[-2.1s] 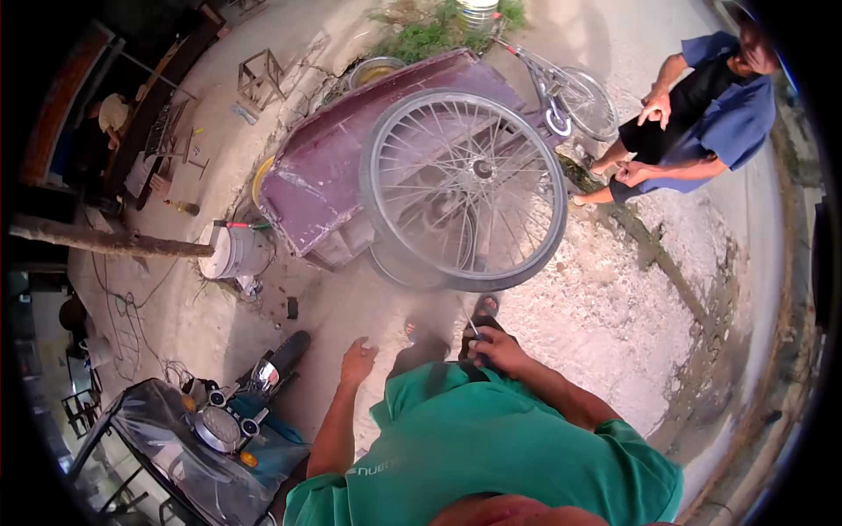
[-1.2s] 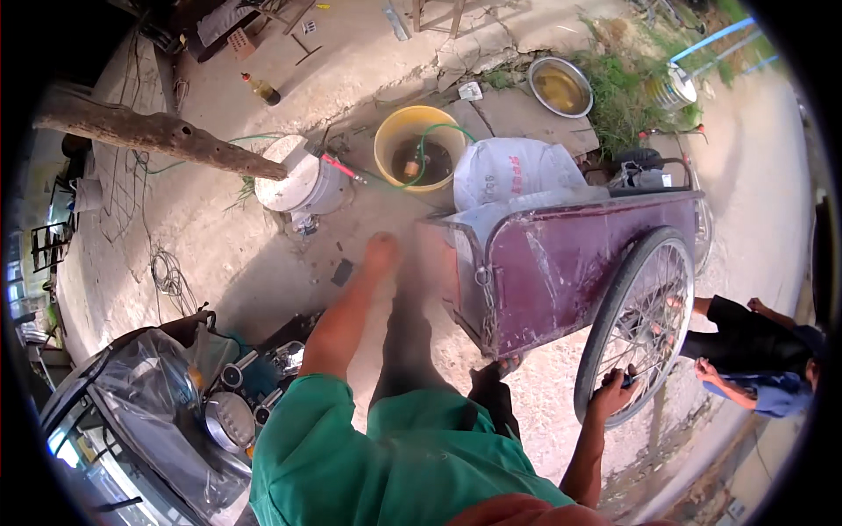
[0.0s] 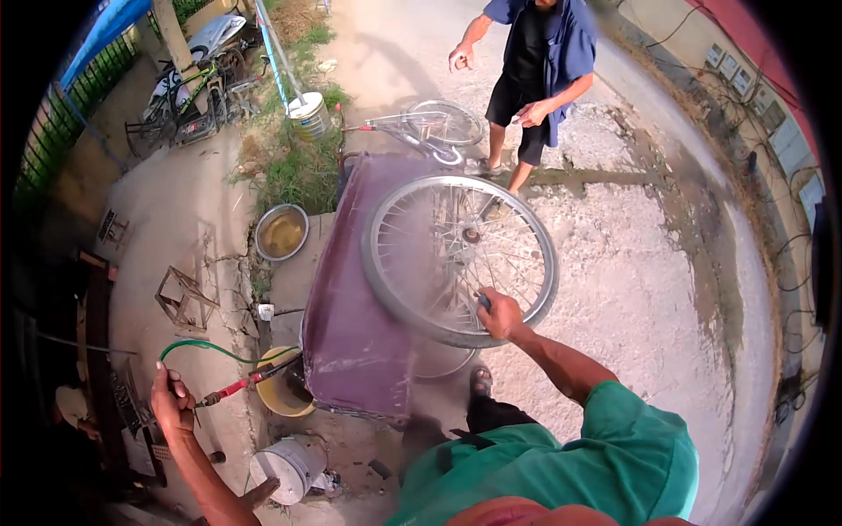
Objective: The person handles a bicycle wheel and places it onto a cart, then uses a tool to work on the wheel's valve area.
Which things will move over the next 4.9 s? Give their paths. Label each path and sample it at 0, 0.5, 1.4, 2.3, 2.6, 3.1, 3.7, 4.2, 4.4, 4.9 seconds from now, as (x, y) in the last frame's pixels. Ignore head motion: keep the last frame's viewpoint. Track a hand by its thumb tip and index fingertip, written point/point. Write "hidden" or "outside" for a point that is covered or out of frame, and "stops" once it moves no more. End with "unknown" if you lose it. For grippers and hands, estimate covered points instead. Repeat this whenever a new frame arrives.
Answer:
red tire inflator with gauge and green hose: (237, 387) (324, 372) (340, 424) (334, 389) (316, 366) (328, 374) (388, 417) (338, 379) (340, 393) (338, 393)
blue-handled screwdriver: (483, 301) (492, 312) (511, 335) (529, 354) (530, 364) (538, 335) (535, 330) (535, 320) (543, 306) (562, 288)
left hand: (155, 361)/(173, 374) (102, 268)/(133, 233) (185, 403)/(225, 392) (177, 315)/(224, 303) (189, 304)/(221, 293) (276, 325)/(280, 324) (376, 375)/(352, 361) (383, 394)/(375, 379) (400, 426)/(391, 414) (398, 513)/(402, 512)
right hand: (480, 306)/(481, 293) (470, 322)/(467, 313) (511, 336)/(500, 310) (527, 373)/(518, 355) (528, 373)/(523, 361) (533, 343)/(529, 338) (525, 336)/(525, 331) (533, 329)/(527, 326) (541, 313)/(533, 311) (550, 272)/(547, 283)

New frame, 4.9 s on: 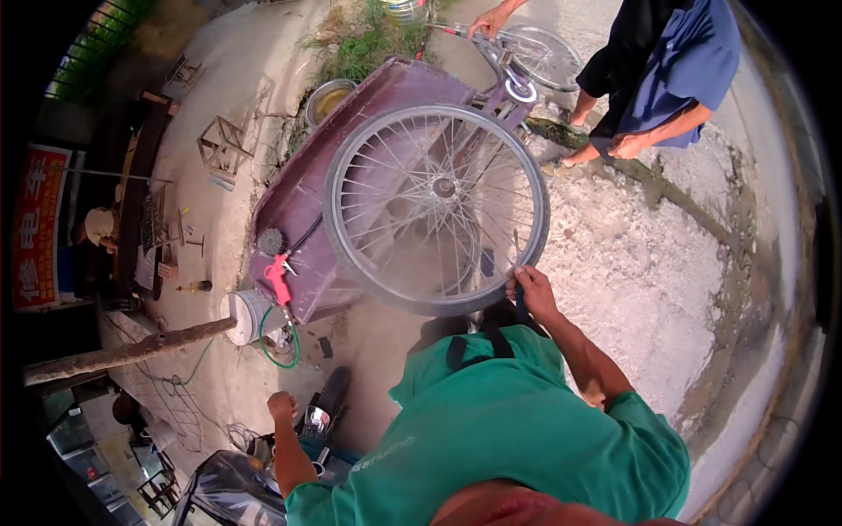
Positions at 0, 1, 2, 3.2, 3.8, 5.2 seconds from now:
red tire inflator with gauge and green hose: (278, 277) (278, 277) (278, 277) (294, 225) (273, 313) (257, 278)
blue-handled screwdriver: (518, 295) (499, 221) (509, 246) (552, 198) (547, 184) (559, 223)
left hand: (286, 391)/(290, 392) (502, 228)/(495, 211) (515, 258)/(504, 233) (304, 242)/(291, 249) (292, 320)/(282, 330) (283, 283)/(277, 292)
right hand: (516, 271)/(508, 279) (523, 162)/(526, 166) (532, 233)/(544, 247) (543, 194)/(550, 206) (537, 190)/(543, 180) (539, 191)/(543, 206)

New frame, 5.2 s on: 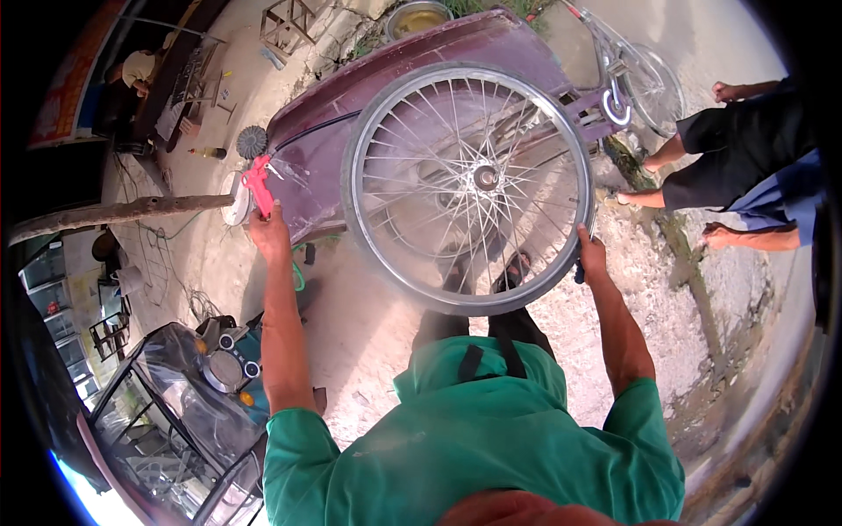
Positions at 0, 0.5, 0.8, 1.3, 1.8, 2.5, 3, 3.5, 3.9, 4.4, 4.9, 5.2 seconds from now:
red tire inflator with gauge and green hose: (258, 183) (302, 91) (411, 15) (488, 15) (465, 32) (490, 47) (446, 34) (356, 95) (250, 282) (241, 315) (245, 201) (279, 168)
blue-handled screwdriver: (580, 268) (589, 233) (589, 242) (586, 242) (586, 248) (587, 249) (595, 218) (588, 133) (594, 164) (599, 202) (555, 283) (555, 295)
left hand: (278, 203)/(270, 209) (325, 121)/(314, 125) (411, 46)/(392, 41) (478, 40)/(465, 34) (452, 52)/(439, 46) (471, 67)/(462, 61) (433, 60)/(423, 63) (359, 115)/(347, 123) (276, 281)/(288, 286) (265, 310)/(276, 309) (269, 211)/(267, 213) (299, 193)/(278, 187)
right hand: (580, 227)/(576, 241) (579, 222)/(587, 235) (579, 229)/(585, 240) (576, 230)/(579, 239) (582, 234)/(576, 240) (584, 236)/(574, 241) (589, 206)/(583, 214) (580, 126)/(585, 133) (569, 99)/(584, 91) (598, 196)/(587, 207) (582, 248)/(563, 251) (577, 260)/(561, 266)

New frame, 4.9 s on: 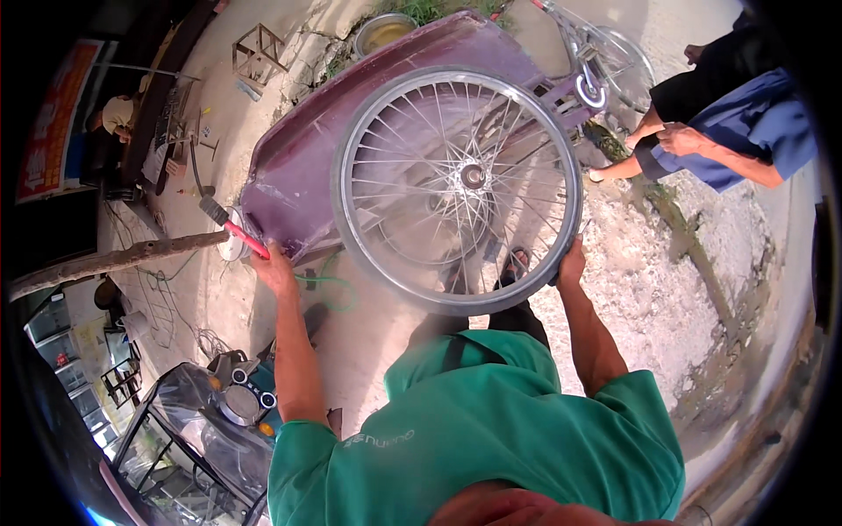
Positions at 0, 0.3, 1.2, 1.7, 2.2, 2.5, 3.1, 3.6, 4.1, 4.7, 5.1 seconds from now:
red tire inflator with gauge and green hose: (242, 235) (271, 199) (276, 206) stops
blue-handled screwdriver: (556, 274) (558, 285) (397, 267) (395, 261) (394, 256) (421, 271) (465, 263) (514, 244) (514, 234) stops
left hand: (267, 243)/(265, 244) (294, 221)/(272, 218) (345, 217)/(349, 219) (341, 224)/(345, 217) (335, 215)/(342, 213) (333, 212)/(346, 213) (471, 277)/(459, 251) (511, 250)/(512, 234) (516, 240)/(517, 226) stops
right hand: (578, 235)/(560, 240) (574, 247)/(559, 255) (406, 287)/(397, 259) (368, 257)/(366, 250) (398, 271)/(384, 252) (422, 285)/(411, 263) (480, 278)/(474, 257) (573, 220)/(558, 225) (570, 216)/(547, 223) stops

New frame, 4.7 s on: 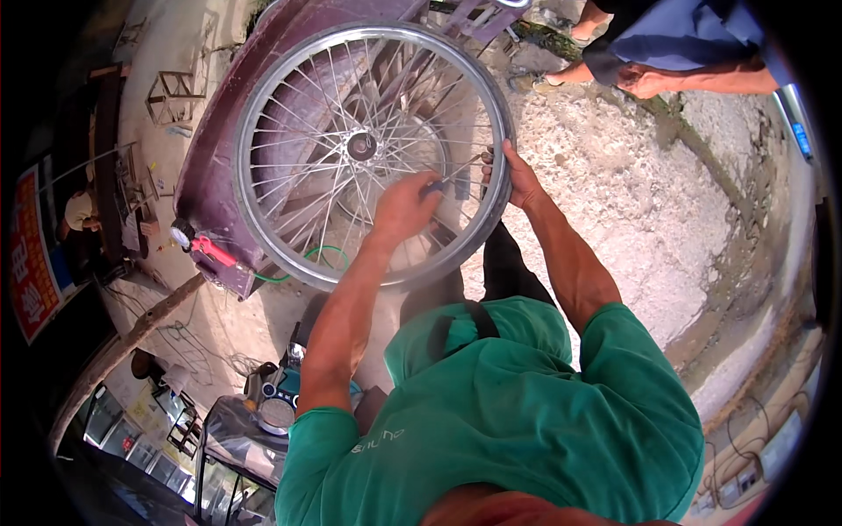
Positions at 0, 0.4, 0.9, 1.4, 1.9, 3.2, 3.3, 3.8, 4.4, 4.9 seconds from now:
blue-handled screwdriver: (433, 188) (433, 188) (432, 186) (433, 185) (435, 185) (465, 182) stops
left hand: (437, 196)/(438, 178) (438, 195)/(437, 177) (437, 194)/(438, 177) (436, 193)/(436, 175) (438, 191)/(438, 175) (465, 193)/(469, 172) stops

